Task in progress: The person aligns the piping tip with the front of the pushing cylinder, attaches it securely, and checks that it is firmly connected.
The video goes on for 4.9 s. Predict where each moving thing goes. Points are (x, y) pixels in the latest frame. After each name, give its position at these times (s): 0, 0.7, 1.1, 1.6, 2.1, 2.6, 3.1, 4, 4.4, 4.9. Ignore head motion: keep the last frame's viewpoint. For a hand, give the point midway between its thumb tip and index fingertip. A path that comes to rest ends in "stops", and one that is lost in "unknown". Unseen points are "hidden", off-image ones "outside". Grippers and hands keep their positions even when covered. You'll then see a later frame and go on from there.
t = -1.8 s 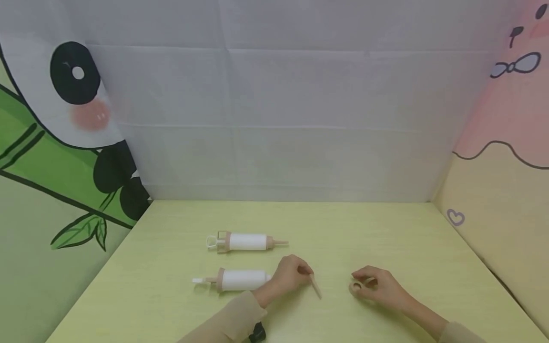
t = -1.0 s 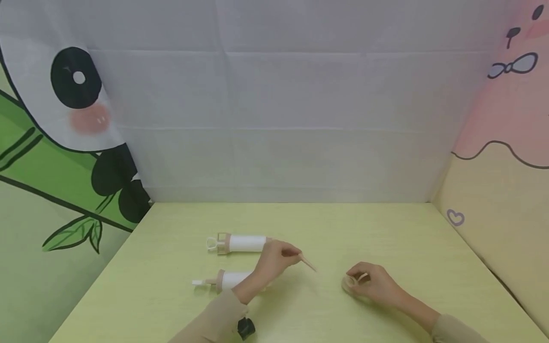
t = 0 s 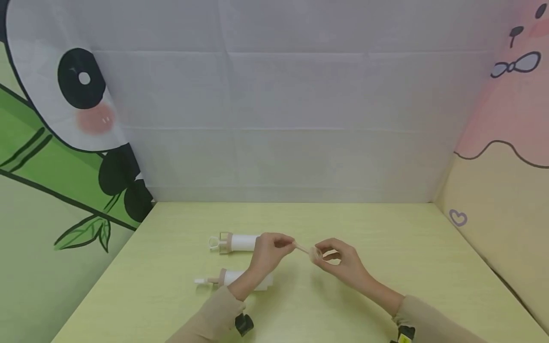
thin beige piping tip: (302, 249) (306, 247) (317, 247) (321, 246) (321, 245) (320, 244) (320, 246) (322, 247) (321, 247) (316, 260)
beige screw-on ring: (315, 253) (311, 249) (311, 245) (311, 244) (311, 242) (308, 242) (309, 245) (311, 245) (309, 245) (304, 258)
white piping cylinder with plunger: (238, 279) (238, 279) (238, 279) (238, 279) (238, 279) (238, 279) (238, 279) (238, 279) (238, 279) (233, 290)
left hand: (288, 243) (294, 241) (298, 242) (301, 242) (301, 241) (299, 241) (298, 244) (271, 244) (246, 261) (223, 281)
right hand: (307, 253) (305, 249) (305, 245) (304, 243) (302, 241) (300, 241) (300, 243) (302, 244) (302, 245) (296, 256)

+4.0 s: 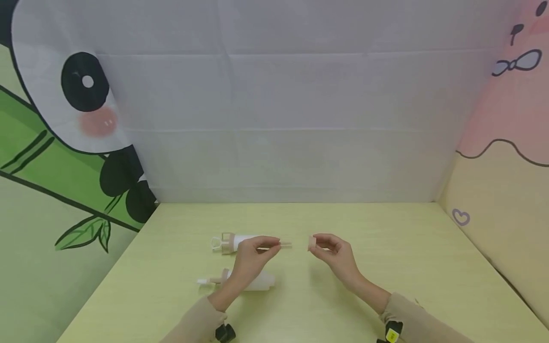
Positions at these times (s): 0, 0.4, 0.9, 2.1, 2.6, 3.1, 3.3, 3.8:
thin beige piping tip: (323, 246) (322, 246) (317, 259) (310, 282) (309, 281) (312, 275) stops
beige screw-on ring: (312, 244) (311, 244) (306, 257) (297, 280) (296, 279) (298, 273) stops
white piping cylinder with plunger: (244, 281) (244, 281) (235, 289) (234, 290) (247, 284) (260, 275) stops
left hand: (273, 244) (249, 260) (226, 280) (227, 287) (239, 281) (250, 274) stops
right hand: (304, 243) (303, 244) (297, 256) (288, 277) (287, 276) stops

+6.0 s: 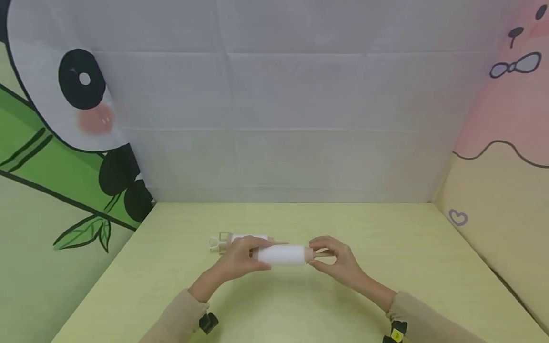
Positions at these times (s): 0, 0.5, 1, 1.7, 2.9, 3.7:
thin beige piping tip: (323, 254) (324, 251) (333, 258) (337, 256) (337, 235) (337, 244)
beige screw-on ring: (309, 254) (310, 251) (318, 258) (323, 256) (325, 236) (324, 246)
white piping cylinder with plunger: (276, 255) (278, 252) (284, 259) (288, 257) (293, 240) (290, 248)
left hand: (264, 257) (267, 253) (273, 260) (275, 259) (281, 244) (278, 251)
right hand: (302, 254) (303, 254) (311, 260) (316, 257) (318, 239) (317, 248)

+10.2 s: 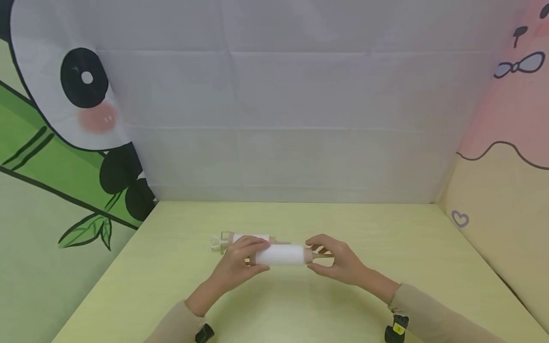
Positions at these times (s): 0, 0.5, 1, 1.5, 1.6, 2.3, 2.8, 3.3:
thin beige piping tip: (322, 255) (321, 255) (321, 256) (319, 256) (318, 258) (302, 261) (288, 274) (285, 280)
beige screw-on ring: (308, 254) (308, 255) (308, 256) (306, 256) (305, 258) (289, 261) (276, 274) (273, 279)
white piping cylinder with plunger: (274, 254) (274, 255) (275, 255) (273, 256) (272, 257) (257, 259) (246, 272) (242, 278)
left hand: (261, 256) (261, 256) (262, 256) (260, 258) (259, 259) (244, 261) (235, 272) (231, 276)
right hand: (299, 255) (300, 257) (301, 258) (298, 258) (297, 259) (312, 255) (334, 246) (340, 243)

